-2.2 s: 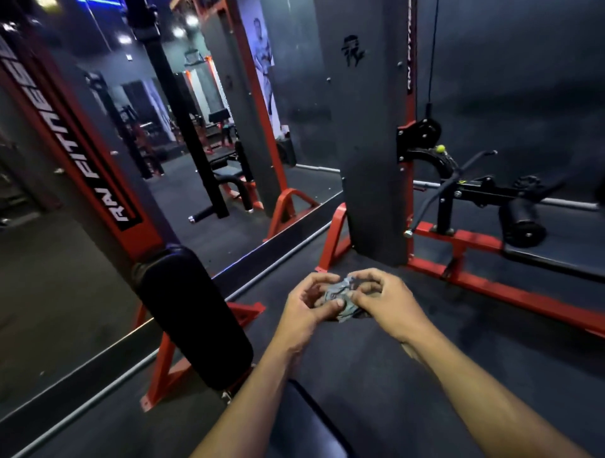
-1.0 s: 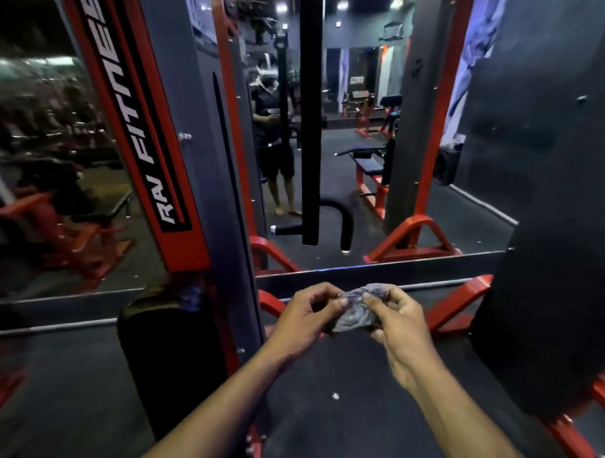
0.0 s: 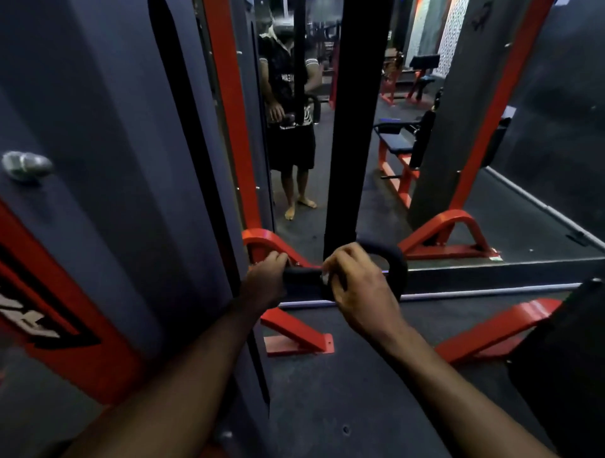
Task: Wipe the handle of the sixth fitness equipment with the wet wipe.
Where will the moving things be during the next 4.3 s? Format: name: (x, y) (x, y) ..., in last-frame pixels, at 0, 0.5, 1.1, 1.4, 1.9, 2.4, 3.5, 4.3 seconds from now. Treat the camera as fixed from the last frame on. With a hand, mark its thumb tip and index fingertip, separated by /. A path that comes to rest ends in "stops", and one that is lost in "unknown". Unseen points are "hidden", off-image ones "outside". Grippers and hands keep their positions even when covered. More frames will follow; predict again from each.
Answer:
crumpled grey wet wipe: (327, 278) (301, 309) (269, 348) (260, 369) (277, 367) (276, 365) hidden (277, 361)
left hand: (283, 291)/(286, 271) (281, 295)/(280, 292) (245, 371)/(245, 352) (247, 374)/(248, 354) (248, 370)/(245, 348) (244, 372)/(247, 354) (238, 362)/(248, 345) (238, 365)/(257, 333)
right hand: (334, 273)/(328, 273) (285, 306)/(294, 301) (280, 355)/(288, 336) (269, 367)/(279, 361) (282, 372)/(299, 366) (285, 368)/(299, 361) (257, 366)/(252, 354) (265, 355)/(272, 347)

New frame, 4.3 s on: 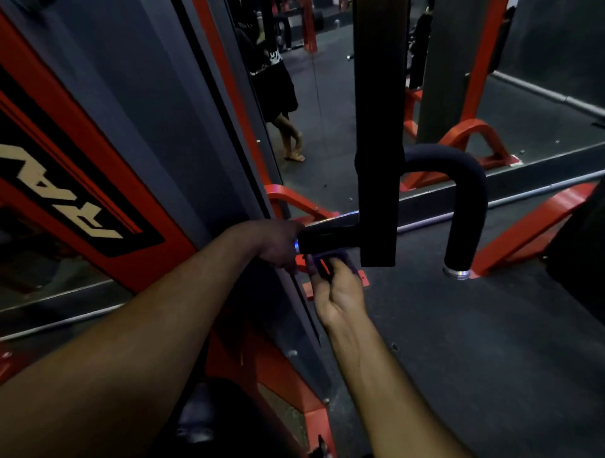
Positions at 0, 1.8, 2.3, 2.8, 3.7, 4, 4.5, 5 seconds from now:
crumpled grey wet wipe: (331, 262) hidden hidden (321, 249) (301, 253) (349, 239) (315, 246) (397, 226)
left hand: (293, 274)/(304, 244) (311, 236)/(304, 219) (312, 232)/(304, 193) (307, 233)/(307, 195) (312, 221)/(317, 231) (309, 207)/(313, 215) (309, 209)/(322, 223) (309, 222)/(310, 191)

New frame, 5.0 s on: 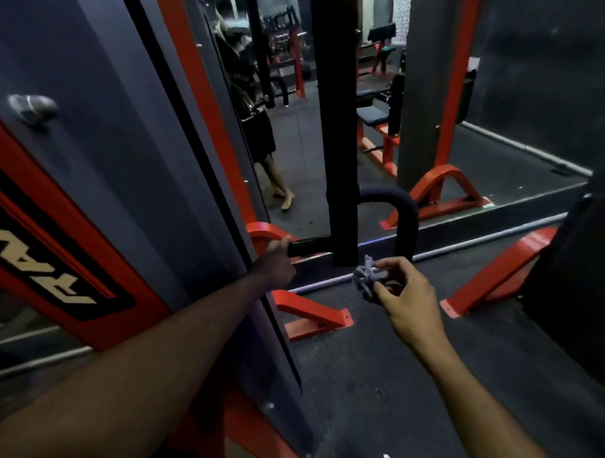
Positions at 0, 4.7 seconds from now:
crumpled grey wet wipe: (369, 278) (314, 190)
left hand: (288, 270)/(290, 240) (300, 257)/(290, 241)
right hand: (374, 284)/(373, 270) (328, 179)/(333, 166)

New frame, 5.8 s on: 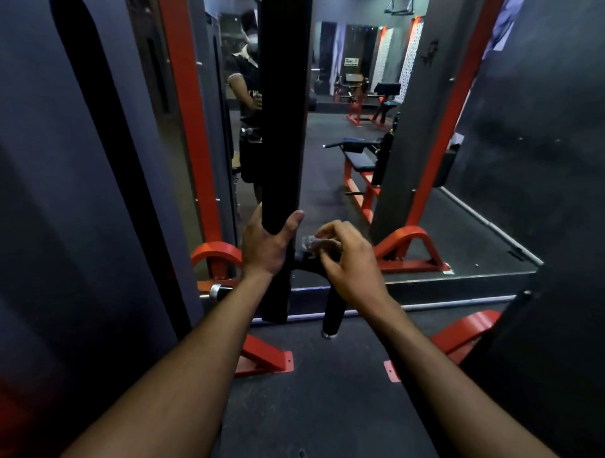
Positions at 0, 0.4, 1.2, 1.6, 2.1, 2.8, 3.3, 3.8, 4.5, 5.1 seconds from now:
crumpled grey wet wipe: (317, 246) (301, 257) (292, 278) (310, 274) (292, 276) (334, 286) (348, 295) (351, 302) (331, 346) (355, 302)
left hand: (299, 210)/(286, 214) (292, 212)/(281, 218) (289, 223)/(279, 226) (286, 225)/(277, 227) (282, 224)/(278, 222) (290, 226)/(277, 221) stops
right hand: (324, 251)/(318, 242) (316, 278)/(302, 255) (297, 275)/(291, 266) (315, 278)/(321, 278) (295, 285)/(289, 270) (334, 296)/(332, 284) (352, 302)/(345, 285) (354, 307)/(350, 297) (325, 349)/(330, 348) (353, 301)/(350, 299)

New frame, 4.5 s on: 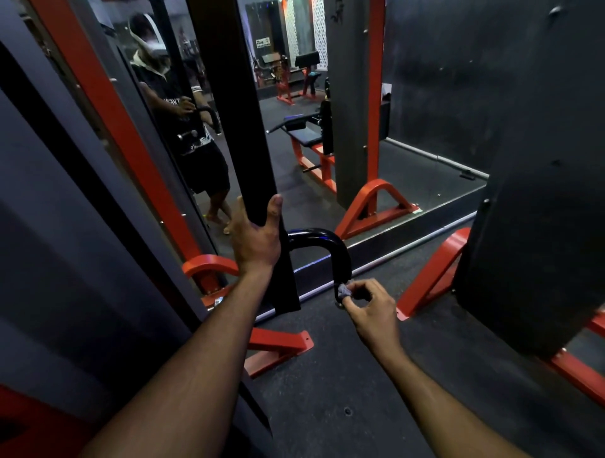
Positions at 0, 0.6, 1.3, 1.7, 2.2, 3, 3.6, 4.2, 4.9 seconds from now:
crumpled grey wet wipe: (346, 292) (354, 246) (357, 293) (343, 235) (320, 242) (358, 293) (289, 226) (336, 225) (290, 207)
right hand: (342, 297)/(346, 293) (352, 247)/(349, 246) (353, 294)/(341, 292) (344, 236)/(331, 233) (335, 248)/(319, 228) (357, 293)/(346, 287) (296, 230)/(288, 226) (333, 228)/(328, 235) (289, 215)/(290, 216)

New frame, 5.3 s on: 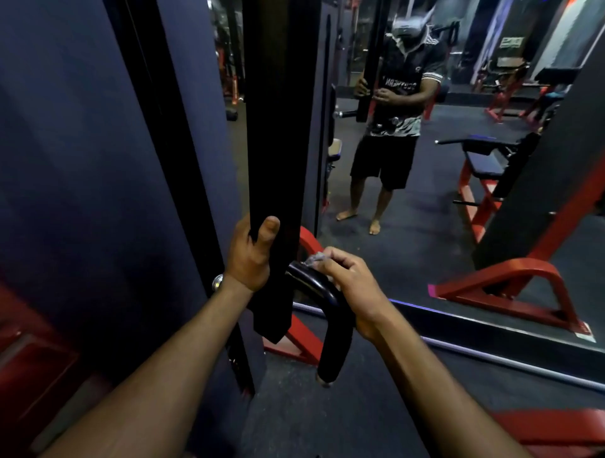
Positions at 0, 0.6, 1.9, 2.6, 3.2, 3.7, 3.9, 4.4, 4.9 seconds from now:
crumpled grey wet wipe: (318, 259) (305, 255) (354, 294) (338, 275) (348, 291) (355, 305) (364, 271) (278, 258) (289, 273)
left hand: (273, 207)/(268, 236) (273, 206)/(267, 236) (280, 202)/(270, 231) (279, 199)/(275, 227) (279, 204)/(272, 232) (280, 204)/(272, 235) (274, 206)/(272, 235) (277, 277)/(297, 247) (286, 279)/(296, 252)
right hand: (313, 265)/(315, 274) (302, 259)/(299, 263) (352, 297)/(342, 296) (341, 281)/(325, 279) (337, 331)/(333, 348) (349, 301)/(333, 307) (370, 267)/(352, 262) (278, 256)/(273, 248) (297, 286)/(306, 285)

